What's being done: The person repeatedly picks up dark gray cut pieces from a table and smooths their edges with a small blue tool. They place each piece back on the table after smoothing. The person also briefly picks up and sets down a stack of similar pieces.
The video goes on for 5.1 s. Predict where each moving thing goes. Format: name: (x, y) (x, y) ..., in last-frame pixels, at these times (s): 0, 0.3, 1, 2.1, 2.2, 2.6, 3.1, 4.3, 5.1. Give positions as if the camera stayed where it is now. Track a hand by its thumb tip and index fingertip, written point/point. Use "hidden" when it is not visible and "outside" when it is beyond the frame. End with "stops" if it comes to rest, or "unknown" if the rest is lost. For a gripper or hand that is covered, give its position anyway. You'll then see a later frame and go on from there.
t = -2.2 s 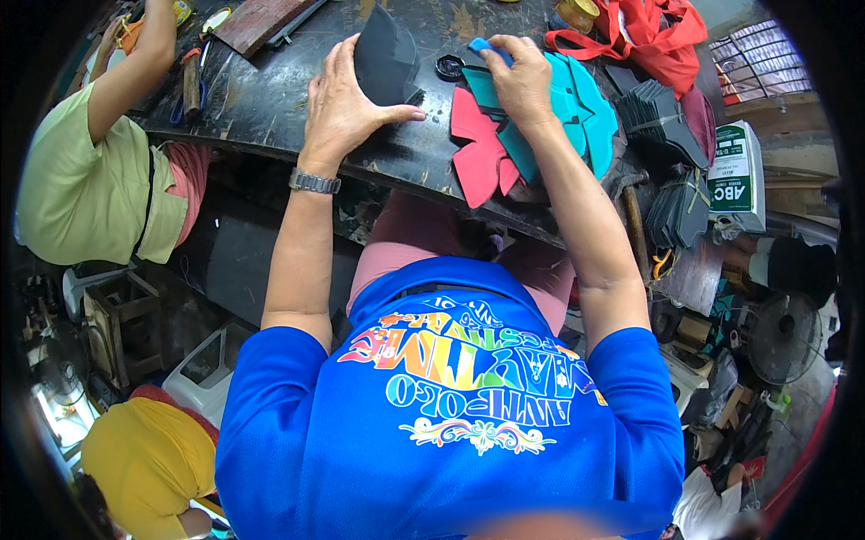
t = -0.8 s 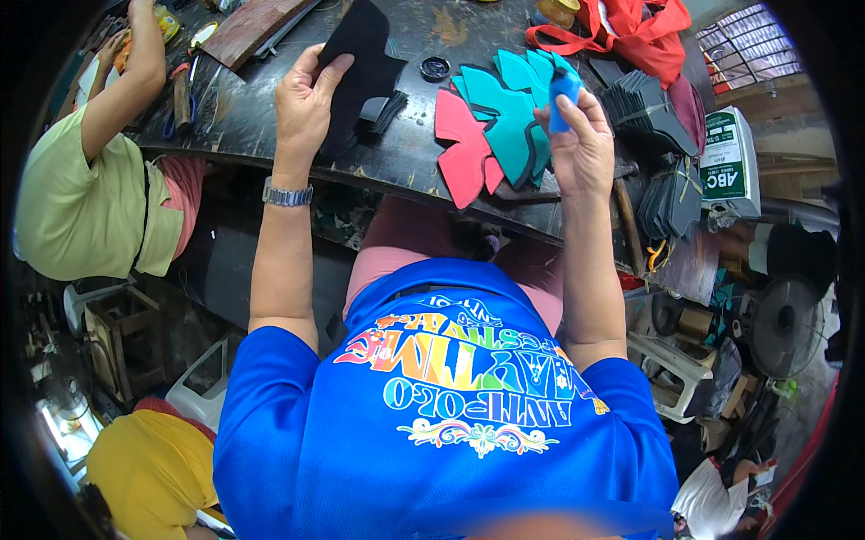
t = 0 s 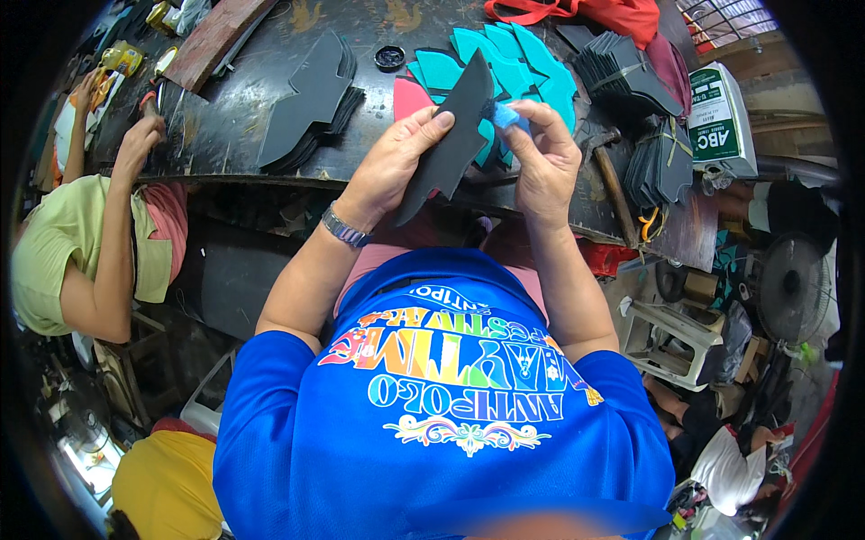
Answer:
small blue sponge tool: (506, 116) (518, 95) (494, 143) (508, 163) (510, 161) (536, 155) (492, 179) (564, 183) (495, 178)
gray and teal cut piece: (450, 139) (460, 156) (448, 148) (472, 139) (471, 139) (471, 132) (467, 108) (528, 76) (528, 76)
gray and teal cut piece: (305, 100) (305, 100) (305, 100) (305, 100) (305, 100) (305, 100) (305, 100) (305, 100) (315, 77)
left hand: (447, 113)/(469, 118) (456, 134)/(477, 136) (441, 119)/(463, 122) (462, 141)/(475, 110) (464, 143)/(476, 111) (464, 140)/(474, 103) (464, 120)/(457, 73) (463, 51)/(499, 36) (324, 76)/(299, 62)
right hand: (502, 128)/(509, 110) (517, 108)/(523, 91) (497, 149)/(496, 128) (511, 180)/(516, 162) (519, 173)/(520, 158) (533, 171)/(545, 151) (494, 190)/(495, 171) (557, 195)/(573, 175) (496, 191)/(501, 170)

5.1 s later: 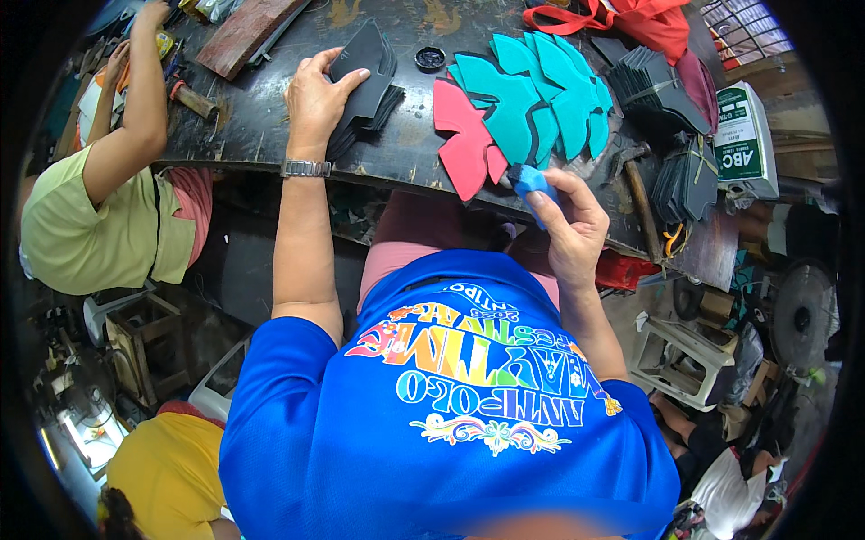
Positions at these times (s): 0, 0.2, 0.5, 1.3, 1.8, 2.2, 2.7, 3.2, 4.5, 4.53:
small blue sponge tool: (531, 185) (538, 177) (556, 157) (568, 133) (562, 137) (530, 171) (517, 99) (429, 57) (505, 142) (505, 144)
gray and teal cut piece: (355, 72) (353, 73) (437, 102) (506, 168) (499, 160) (499, 148) (392, 134) (352, 140) (463, 133) (463, 134)
left hand: (364, 72)/(338, 56) (346, 54)/(333, 51) (424, 76)/(434, 79) (503, 144)/(514, 161) (491, 137)/(506, 148) (486, 124)/(495, 132) (387, 110)/(384, 82) (353, 134)/(351, 101) (452, 144)/(450, 95) (455, 146)/(454, 95)
right hand: (532, 197)/(538, 177) (539, 192)/(544, 170) (560, 174)/(568, 145) (561, 143)/(568, 126) (563, 145)/(567, 126) (537, 172)/(525, 160) (519, 107)/(518, 90) (439, 51)/(433, 46) (512, 146)/(511, 126) (510, 148)/(506, 128)

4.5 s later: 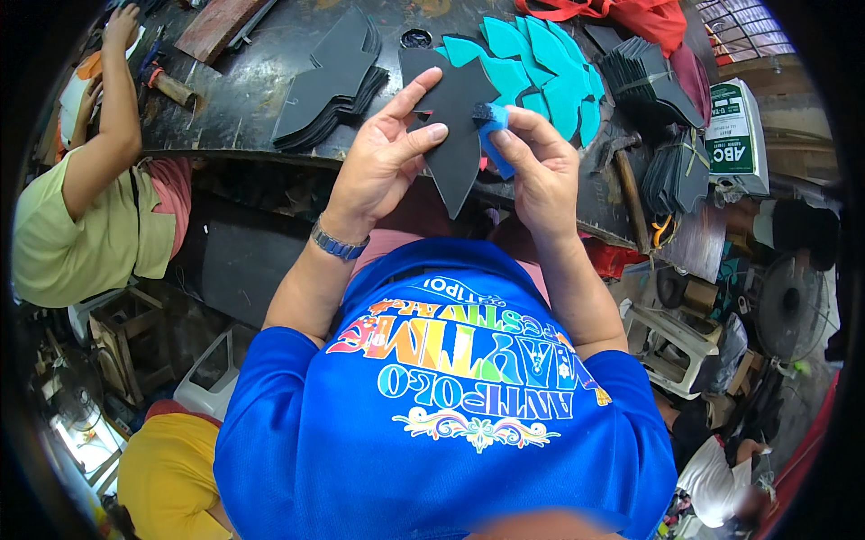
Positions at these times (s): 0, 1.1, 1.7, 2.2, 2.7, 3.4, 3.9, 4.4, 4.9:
small blue sponge tool: (495, 130) (477, 182) (579, 186) (523, 160) (507, 169) (532, 145) (552, 128) (555, 121) (515, 160)
gray and teal cut piece: (453, 119) (445, 78) (566, 88) (555, 79) stops
gray and teal cut piece: (328, 77) (328, 77) (328, 77) (337, 53) (339, 54) (438, 91) (483, 143) (487, 157) (488, 135)
left hand: (442, 131)/(442, 78) (435, 90)/(393, 43) (528, 64)/(557, 62) (351, 59)/(317, 40) (349, 56)/(316, 36) (422, 66)/(416, 42) (476, 116)/(481, 105) (480, 132)/(487, 123) (476, 110)/(479, 93)
right hand: (500, 134)/(495, 113) (484, 196)/(483, 174) (580, 198)/(588, 179) (528, 169)/(530, 148) (515, 177)/(515, 154) (533, 161)/(539, 137) (548, 135)/(556, 122) (552, 128)/(558, 113) (522, 162)/(515, 143)

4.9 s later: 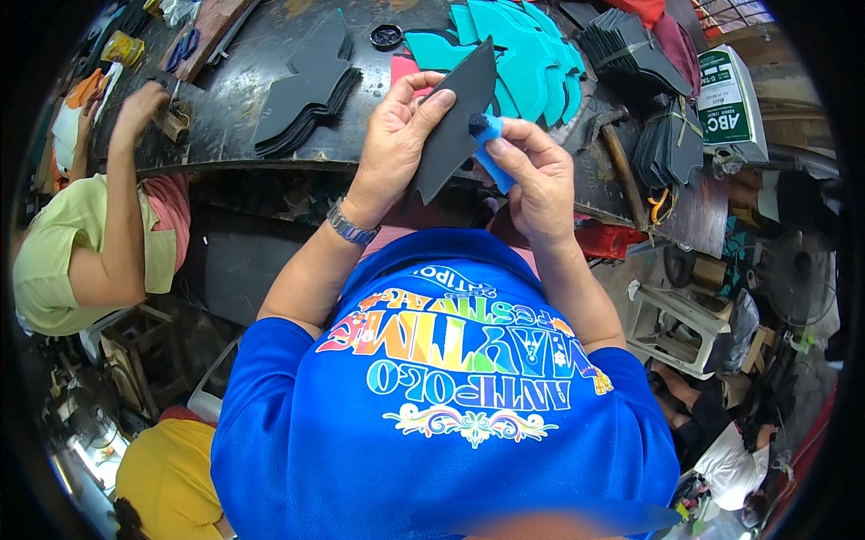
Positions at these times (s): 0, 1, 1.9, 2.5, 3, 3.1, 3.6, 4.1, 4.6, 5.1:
small blue sponge tool: (489, 142) (517, 143) (545, 125) (511, 141) (484, 167) (471, 176) (492, 168) (490, 179) (467, 172) (501, 129)
gray and teal cut piece: (456, 119) (456, 116) (464, 122) (459, 109) (447, 90) (445, 87) (433, 0) (509, 58) (503, 49) (503, 49)
gray and teal cut piece: (305, 80) (305, 80) (305, 80) (305, 80) (305, 80) (305, 80) (305, 80) (305, 80) (314, 50) (433, 90)
left hand: (444, 96)/(448, 79) (445, 114)/(456, 79) (455, 125)/(462, 86) (455, 120)/(452, 70) (448, 98)/(436, 52) (445, 95)/(432, 50) (428, 31)/outside (456, 33)/(489, 31) (334, 54)/(301, 37) (430, 66)/(422, 51)
right hand: (496, 143)/(488, 125) (513, 159)/(520, 134) (542, 136)/(553, 120) (517, 144)/(507, 127) (484, 179)/(483, 162) (474, 191)/(473, 173) (495, 182)/(497, 163) (489, 191)/(490, 171) (470, 181)/(469, 162) (501, 144)/(508, 118)

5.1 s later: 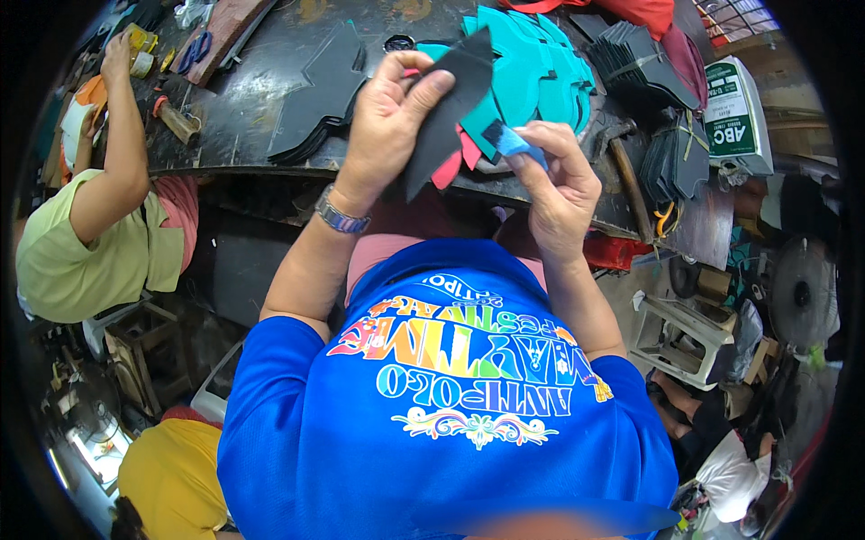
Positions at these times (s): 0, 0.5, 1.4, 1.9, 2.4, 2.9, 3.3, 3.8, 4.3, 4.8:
small blue sponge tool: (512, 144) (530, 142) (498, 158) (500, 172) (504, 189) (535, 155) (547, 148) (549, 145) (495, 178) (467, 193)
gray and teal cut piece: (449, 108) (478, 146) (473, 140) (474, 137) (457, 130) (468, 135) (476, 141) (478, 139) (451, 108) (446, 103)
left hand: (444, 80)/(436, 65) (477, 114)/(477, 108) (468, 105)/(466, 103) (464, 102)/(455, 92) (450, 98)/(440, 76) (463, 139)/(469, 87) (473, 147)/(481, 103) (472, 146)/(479, 98) (451, 117)/(438, 64) (443, 103)/(427, 58)
right hand: (512, 159)/(519, 134) (529, 144)/(532, 126) (500, 162)/(500, 144) (504, 173)/(494, 158) (514, 181)/(495, 171) (530, 172)/(542, 150) (543, 159)/(552, 149) (542, 159)/(558, 140) (502, 184)/(503, 163) (475, 207)/(473, 188)

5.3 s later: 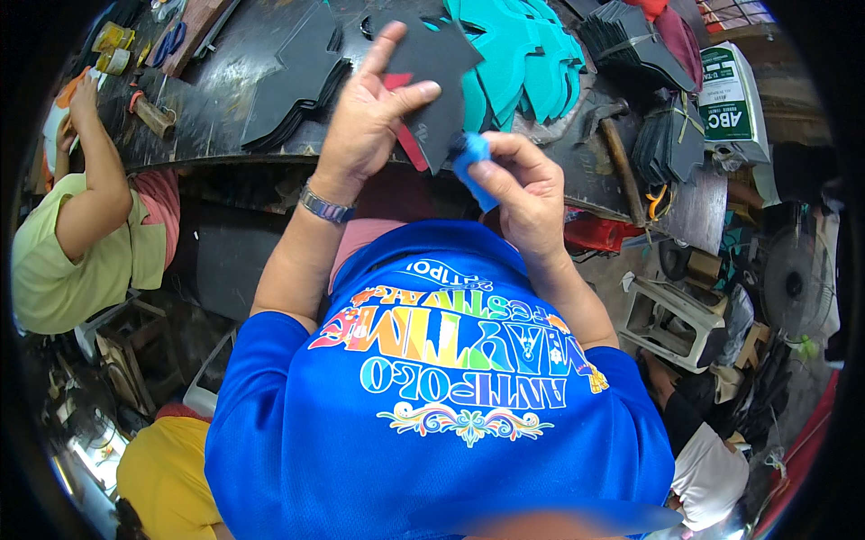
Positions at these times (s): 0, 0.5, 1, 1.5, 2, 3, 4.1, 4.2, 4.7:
small blue sponge tool: (473, 161) (531, 150) (522, 108) (383, 15) (381, 9) (486, 103) (503, 105) (487, 124) (474, 143)
gray and teal cut piece: (432, 81) (489, 23) (473, 22) stops
gray and teal cut piece: (293, 76) (293, 76) (293, 76) (306, 52) (303, 50) (440, 87) (444, 116) (444, 112) (449, 110)
left hand: (435, 89)/(407, 29) (476, 4)/outside (394, 18)/outside (312, 60)/(280, 45) (308, 58)/(278, 41) (424, 62)/(429, 51) (432, 90)/(439, 83) (434, 82)/(438, 74) (432, 78)/(429, 63)
right hand: (477, 170)/(474, 142) (539, 155)/(537, 129) (528, 117)/(528, 96) (391, 12)/(392, 2) (382, 10)/outside (486, 119)/(494, 94) (507, 113)/(511, 91) (491, 128)/(494, 107) (481, 143)/(476, 124)

